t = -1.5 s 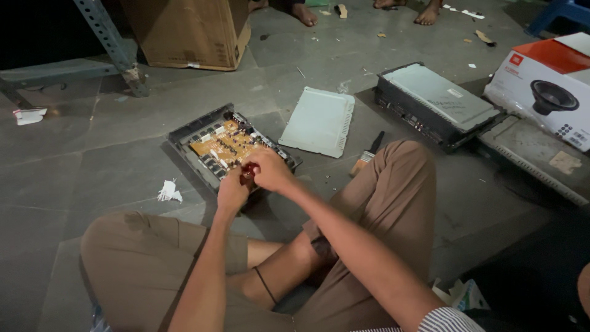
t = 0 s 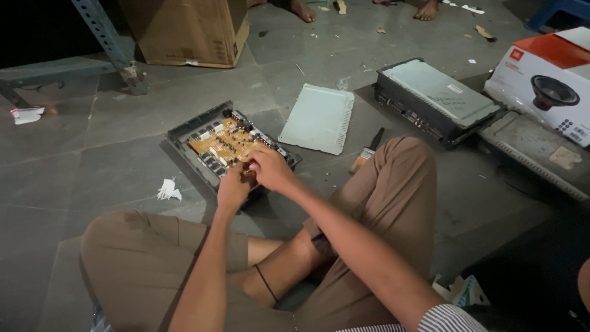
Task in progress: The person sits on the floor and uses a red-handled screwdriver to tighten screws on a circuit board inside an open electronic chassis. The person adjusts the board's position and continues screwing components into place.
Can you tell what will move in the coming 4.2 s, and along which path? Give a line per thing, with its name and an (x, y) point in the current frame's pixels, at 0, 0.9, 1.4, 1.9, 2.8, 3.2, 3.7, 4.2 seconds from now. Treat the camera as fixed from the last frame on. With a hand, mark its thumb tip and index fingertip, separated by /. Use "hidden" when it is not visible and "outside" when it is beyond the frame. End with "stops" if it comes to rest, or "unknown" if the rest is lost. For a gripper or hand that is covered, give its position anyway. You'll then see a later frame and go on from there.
red-handled screwdriver: (249, 166) (253, 162) (251, 162) (248, 165) (249, 163) (253, 164) (257, 164) (264, 161)
right hand: (253, 165)/(250, 159) (258, 166)/(255, 157) (254, 162)/(251, 154) (252, 162)/(250, 157) (253, 163)/(249, 158) (256, 166)/(252, 157) (265, 165)/(254, 158) (269, 159)/(259, 151)

